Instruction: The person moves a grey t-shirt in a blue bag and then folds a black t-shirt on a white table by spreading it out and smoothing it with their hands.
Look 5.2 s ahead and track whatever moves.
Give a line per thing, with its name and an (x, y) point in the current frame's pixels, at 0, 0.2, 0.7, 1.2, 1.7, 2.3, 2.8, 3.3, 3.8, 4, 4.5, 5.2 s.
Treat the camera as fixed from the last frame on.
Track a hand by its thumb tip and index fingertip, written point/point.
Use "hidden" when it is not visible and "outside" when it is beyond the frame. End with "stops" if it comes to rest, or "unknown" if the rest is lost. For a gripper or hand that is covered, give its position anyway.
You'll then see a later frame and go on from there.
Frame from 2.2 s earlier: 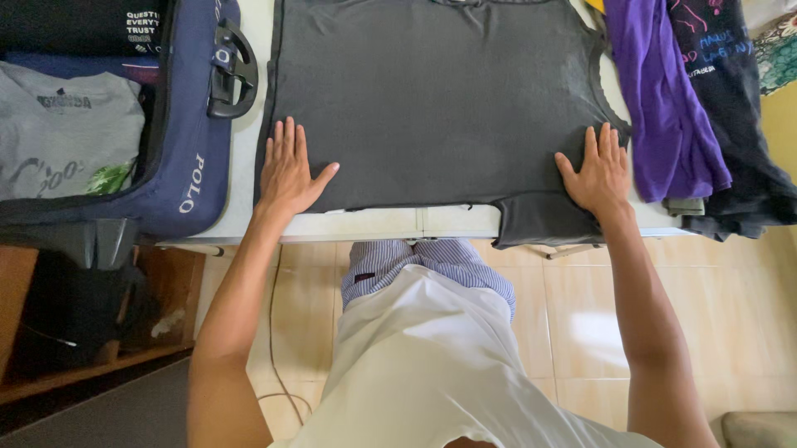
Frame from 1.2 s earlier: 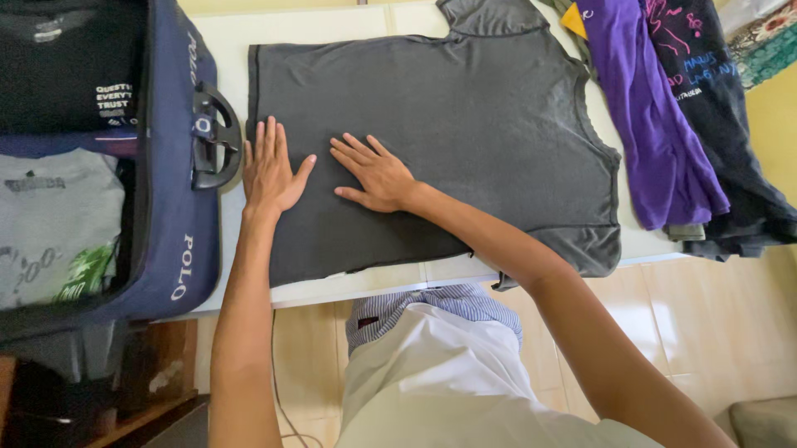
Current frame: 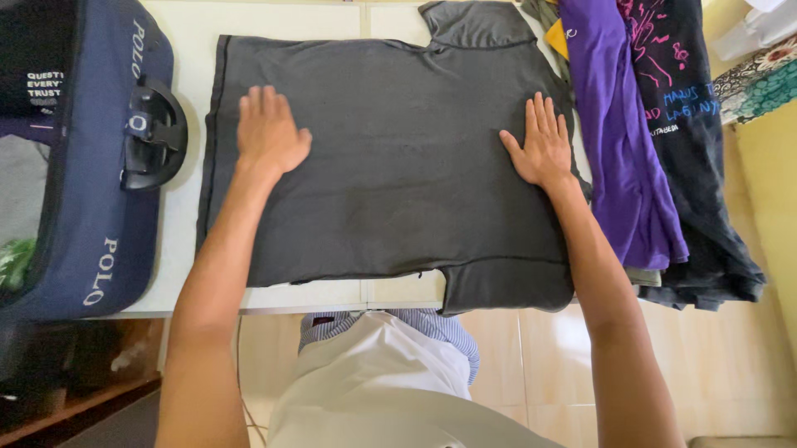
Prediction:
dark grey-black t-shirt: (391, 159) (391, 159) (394, 171) (390, 175) (370, 183) (371, 185) (363, 183) (358, 168) (365, 165) (363, 164) (364, 167) (371, 163)
left hand: (307, 130)/(276, 92) (431, 126)/(421, 86) (454, 83)/(436, 48) (300, 93)/(278, 58) (238, 87)/(208, 57) (249, 94)/(216, 64) (243, 90)/(211, 60) (308, 79)/(282, 45) (434, 130)/(428, 90) (378, 118)/(367, 79) (246, 112)/(222, 77) (248, 110)/(220, 76)
right hand: (503, 134)/(534, 99) (505, 137)/(538, 102) (508, 142)/(540, 106) (497, 146)/(526, 110) (440, 135)/(459, 123) (316, 122)/(336, 86) (466, 115)/(494, 85) (471, 105)/(501, 76) (480, 101)/(509, 71) (478, 102)/(507, 73) (474, 105)/(502, 76) (474, 99)/(499, 72)

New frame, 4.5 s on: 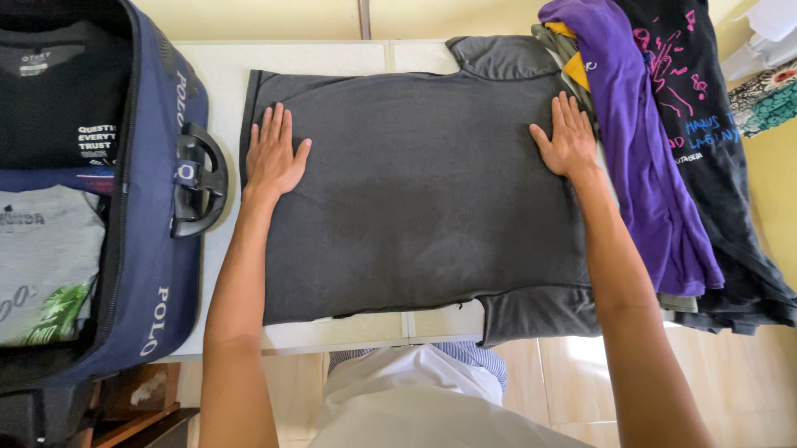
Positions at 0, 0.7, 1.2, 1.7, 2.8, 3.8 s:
dark grey-black t-shirt: (421, 192) (427, 187) (430, 179) (422, 170) (418, 163) (415, 173)
left hand: (309, 142)/(286, 109) (310, 140)/(284, 107) (311, 131)/(285, 98) (308, 126)/(282, 94) (494, 180)/(485, 139) (303, 182)/(280, 146)
right hand: (532, 127)/(560, 96) (531, 120)/(556, 91) (352, 159)/(362, 120) (480, 134)/(501, 101) (529, 144)/(554, 114) (405, 169)/(420, 128)

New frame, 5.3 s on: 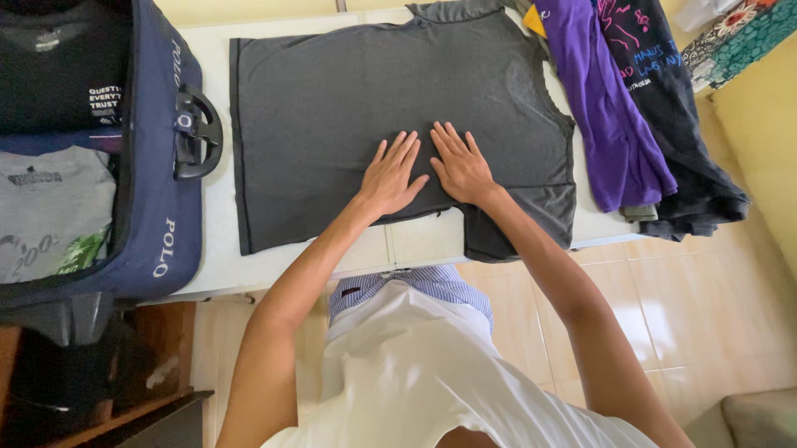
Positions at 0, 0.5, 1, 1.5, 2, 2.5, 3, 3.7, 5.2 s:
dark grey-black t-shirt: (401, 122) (392, 116) (379, 121) (372, 140) (387, 155) (392, 158) (397, 150) (399, 153) (403, 157)
left hand: (427, 177)/(415, 139) (361, 186)/(337, 144) (282, 210)/(247, 174) (270, 199)/(238, 167) (266, 142)/(234, 111) (268, 148)/(233, 115) (278, 125)/(244, 102) (284, 59)/(264, 46) (279, 73)/(254, 53)
right hand: (433, 161)/(435, 130) (484, 158)/(505, 125) (506, 166)/(541, 137) (492, 173)/(524, 142) (309, 188)/(305, 148) (382, 125)/(392, 90) (465, 90)/(486, 65) (474, 87)/(492, 63) (470, 76)/(489, 43)

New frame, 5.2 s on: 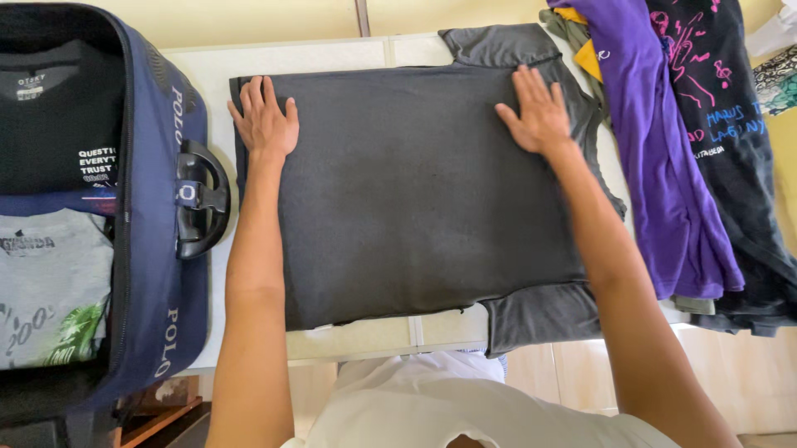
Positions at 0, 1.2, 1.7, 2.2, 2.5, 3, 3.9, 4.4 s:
dark grey-black t-shirt: (423, 192) (424, 197) (427, 196) (430, 196) (433, 193) (428, 189) (425, 192) (409, 181)
left hand: (291, 102)/(263, 80) (483, 140)/(472, 100) (328, 125)/(298, 92) (314, 122)/(276, 91) (311, 121)/(272, 90) (310, 117)/(269, 87) (405, 145)/(394, 108) (325, 147)/(303, 112)
right hand: (500, 107)/(520, 71) (532, 108)/(562, 73) (530, 108)/(560, 73) (463, 117)/(478, 81) (364, 156)/(374, 114) (496, 122)/(519, 86) (441, 146)/(450, 110) (476, 140)/(492, 99)

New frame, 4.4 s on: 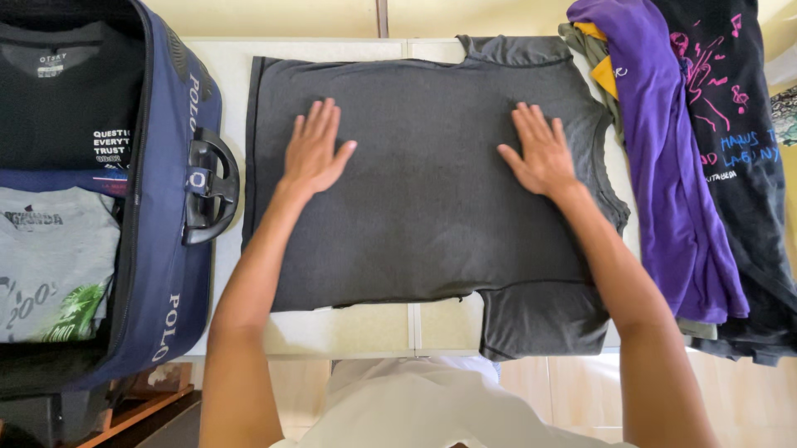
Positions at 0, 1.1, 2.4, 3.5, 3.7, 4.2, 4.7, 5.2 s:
dark grey-black t-shirt: (431, 182) (410, 181) (406, 150) (409, 176) (407, 170) (409, 168) (415, 163) (423, 166)
left hand: (353, 141)/(334, 104) (356, 192)/(342, 153) (343, 214)/(321, 172) (304, 213)/(272, 175) (307, 210)/(273, 172) (303, 212)/(270, 174) (447, 177)/(432, 135) (456, 170)/(445, 132)
right hand: (501, 147)/(520, 109) (487, 187)/(506, 151) (506, 202)/(530, 167) (349, 204)/(359, 162) (399, 185)/(415, 146) (505, 169)/(535, 135) (510, 172)/(541, 138) (521, 177)/(552, 143)

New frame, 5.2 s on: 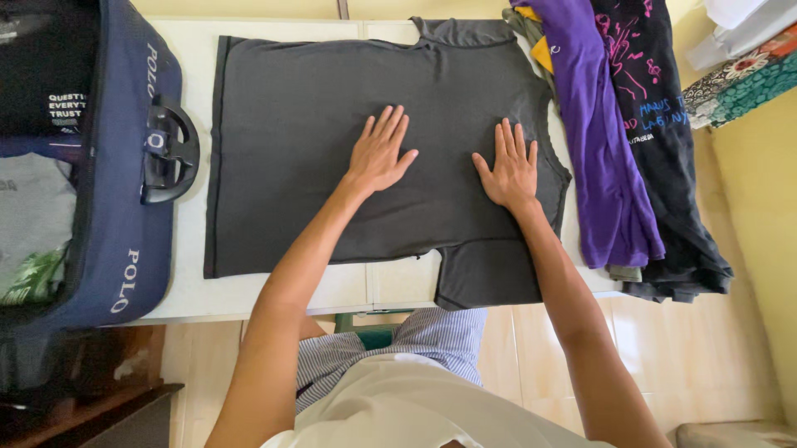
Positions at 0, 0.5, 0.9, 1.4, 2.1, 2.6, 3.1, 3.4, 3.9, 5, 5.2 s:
dark grey-black t-shirt: (384, 149) (358, 152) (352, 152) (342, 148) (346, 144) (349, 150) (355, 159) stops
left hand: (415, 152)/(402, 115) (286, 141)/(263, 105) (282, 142)/(260, 107) (332, 162)/(316, 128) (304, 198)/(283, 158) (271, 206)/(247, 167) (269, 206)/(246, 167) (270, 206)/(246, 168) (267, 208)/(243, 169) (283, 197)/(262, 166) (305, 186)/(287, 157)
right hand: (475, 156)/(503, 124) (428, 142)/(453, 107) (400, 146)/(417, 113) (399, 162)/(411, 132) (447, 184)/(462, 152) (483, 192)/(503, 162) (483, 196)/(504, 165) unknown

